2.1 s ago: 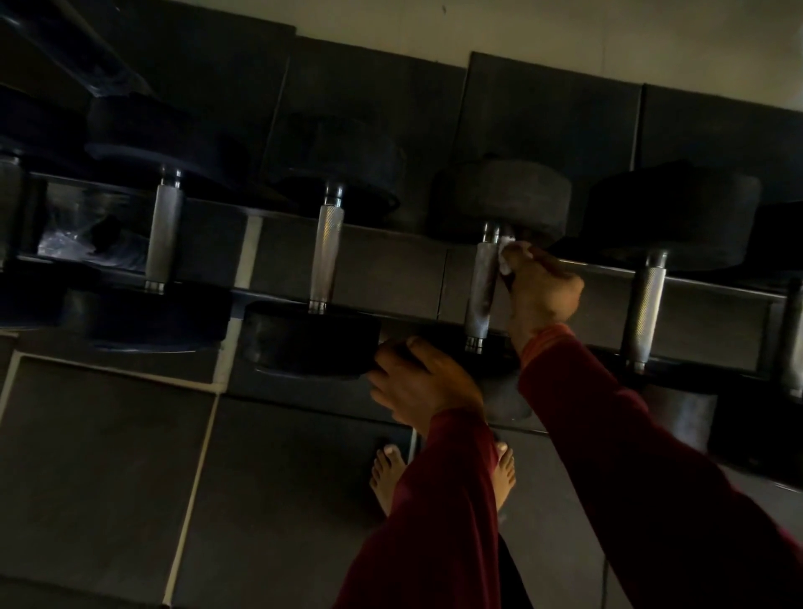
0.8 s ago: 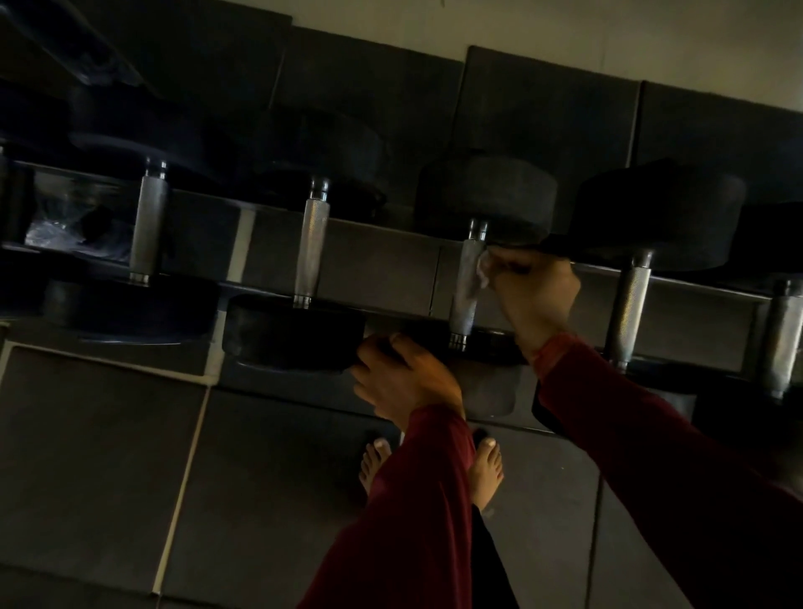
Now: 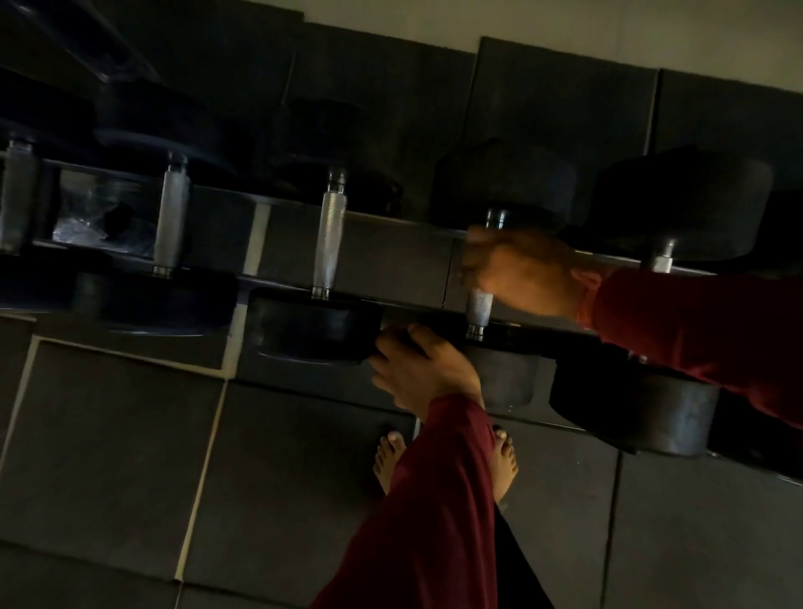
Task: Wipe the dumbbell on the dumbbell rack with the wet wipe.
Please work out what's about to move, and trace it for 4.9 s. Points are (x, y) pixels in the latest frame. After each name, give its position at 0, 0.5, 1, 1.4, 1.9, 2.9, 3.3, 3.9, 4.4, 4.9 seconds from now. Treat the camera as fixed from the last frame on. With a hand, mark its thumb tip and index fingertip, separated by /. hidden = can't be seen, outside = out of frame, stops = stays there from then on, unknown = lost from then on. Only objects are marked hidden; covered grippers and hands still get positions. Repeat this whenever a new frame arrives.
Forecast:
small white wet wipe: (496, 270) (554, 283) hidden hidden hidden (660, 344) (671, 283) (677, 267) (682, 264) (673, 259)
left hand: (414, 329)/(400, 329) (491, 342)/(480, 339) (574, 374)/(542, 368) (578, 375)/(551, 365) (567, 374)/(551, 367) (569, 369)/(545, 367) (581, 375)/(547, 366) (581, 372)/(545, 362) (573, 368)/(544, 365) (580, 372)/(547, 367)

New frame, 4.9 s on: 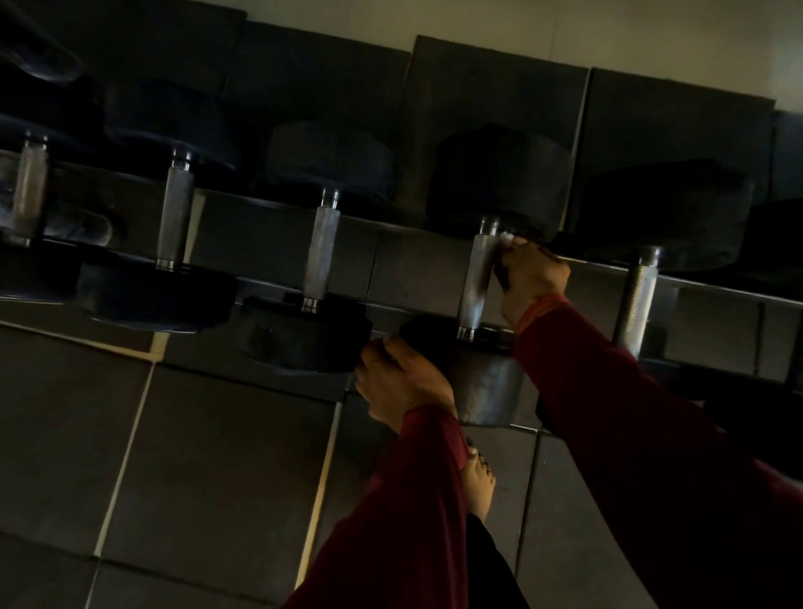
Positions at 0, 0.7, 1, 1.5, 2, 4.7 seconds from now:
small white wet wipe: (506, 239) (492, 232) (501, 242) (484, 312) (485, 315) (619, 359)
left hand: (385, 341)/(381, 341) (385, 339)/(382, 339) (385, 338)/(383, 340) (385, 340)/(382, 342) (388, 338)/(382, 338) (584, 378)/(562, 372)
right hand: (500, 245)/(505, 239) (490, 250)/(478, 243) (500, 235)/(501, 236) (481, 309)/(481, 312) (485, 315)/(483, 321) (643, 359)/(642, 368)

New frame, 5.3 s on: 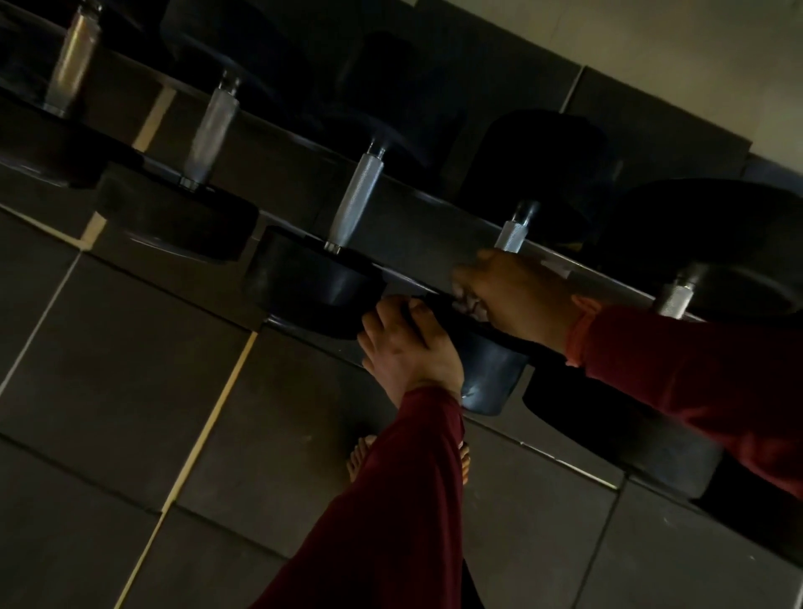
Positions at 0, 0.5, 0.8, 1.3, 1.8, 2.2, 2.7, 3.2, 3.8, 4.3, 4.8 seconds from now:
small white wet wipe: (468, 306) (468, 306) (483, 311) (484, 309) (490, 309) (496, 308) (494, 258) (538, 231) (487, 216) (528, 248) (525, 242)
right hand: (470, 305)/(463, 300) (483, 314)/(467, 307) (488, 311)/(481, 307) (491, 305)/(498, 301) (498, 311)/(500, 298) (493, 314)/(499, 302) (499, 251)/(508, 266) (531, 231)/(540, 233) (494, 229)/(488, 213) (515, 249)/(520, 250) (516, 241)/(521, 244)

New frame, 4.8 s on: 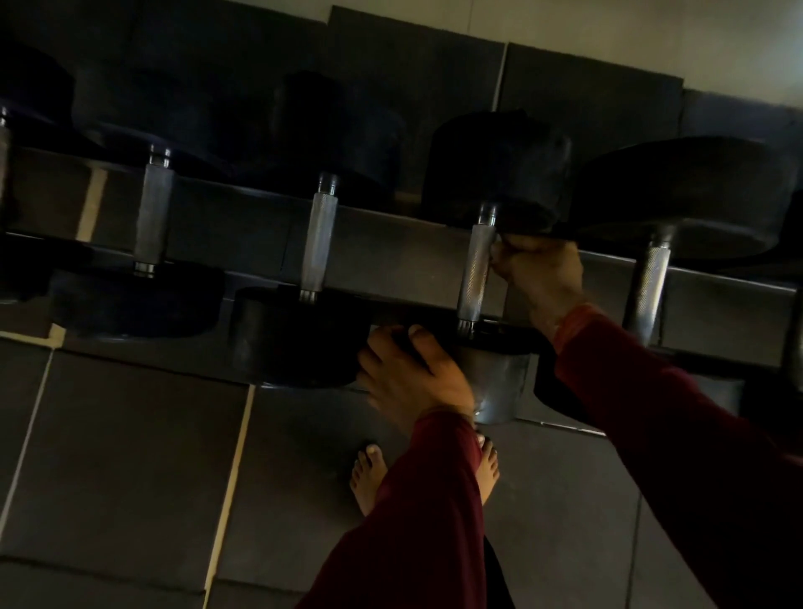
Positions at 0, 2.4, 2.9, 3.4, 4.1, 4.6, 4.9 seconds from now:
small white wet wipe: (497, 241) hidden hidden hidden hidden (654, 337) (641, 332)
left hand: (417, 331)/(396, 333) (586, 344)/(563, 335) (587, 344)/(566, 329) (589, 345)/(567, 330) (618, 357)/(563, 337) stops
right hand: (488, 243)/(494, 243) (640, 335)/(601, 333) (642, 333)/(617, 337) (641, 340)/(632, 345) (668, 348)/(663, 356) (662, 345)/(654, 343) (647, 335)/(643, 332)

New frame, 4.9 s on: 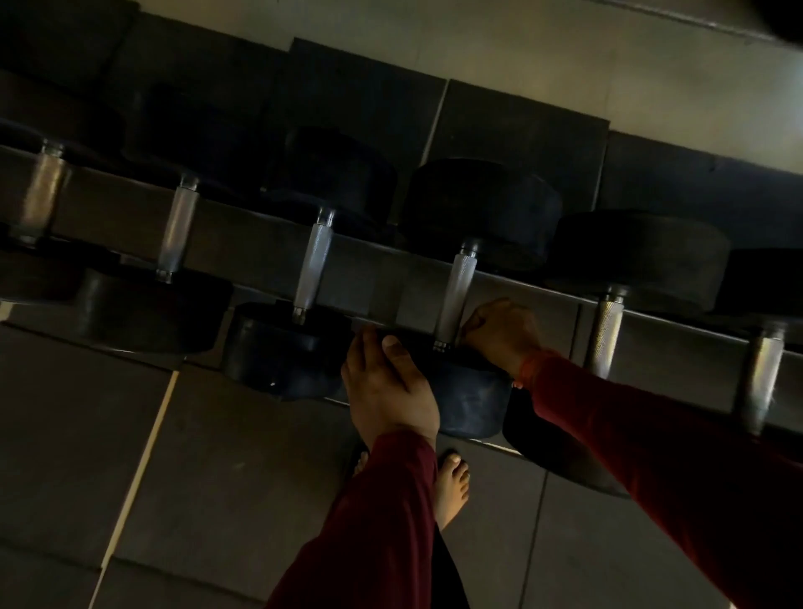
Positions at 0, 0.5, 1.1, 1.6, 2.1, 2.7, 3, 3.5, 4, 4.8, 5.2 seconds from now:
small white wet wipe: (462, 331) (445, 336) (466, 262) (473, 259) (468, 258) (456, 256) (458, 257) (461, 320) (447, 319) (443, 314) (472, 331)
left hand: (385, 341)/(368, 325) (384, 341)/(368, 325) (385, 341)/(371, 325) (386, 341)/(373, 326) (384, 341)/(371, 325) (386, 340)/(373, 324) (384, 339)/(373, 325) (386, 340)/(373, 324) (385, 342)/(374, 326) (387, 340)/(374, 324) (450, 359)/(420, 335)
right hand: (463, 334)/(466, 333) (451, 342)/(448, 331) (472, 249)/(480, 270) (470, 254)/(482, 276) (473, 252)/(483, 272) (459, 246)/(469, 253) (460, 250)/(467, 262) (456, 327)/(465, 323) (444, 317)/(459, 317) (433, 301)/(444, 297) (480, 333)/(480, 327)

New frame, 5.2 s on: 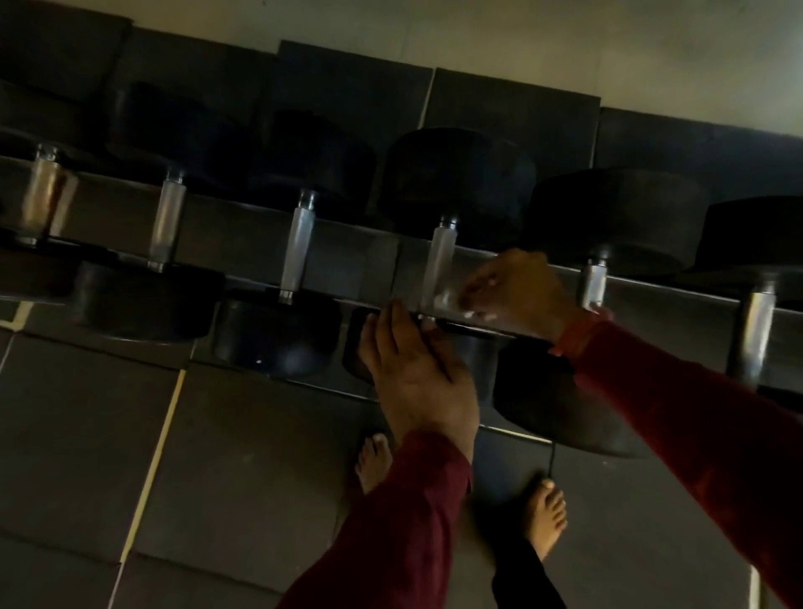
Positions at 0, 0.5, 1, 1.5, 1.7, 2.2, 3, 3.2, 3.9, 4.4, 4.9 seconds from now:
small white wet wipe: (450, 301) hidden hidden hidden (587, 351) (584, 356) (584, 357) (581, 305) (608, 271) (601, 268) (599, 270)
left hand: (422, 323)/(396, 305) (533, 364)/(514, 364) stops

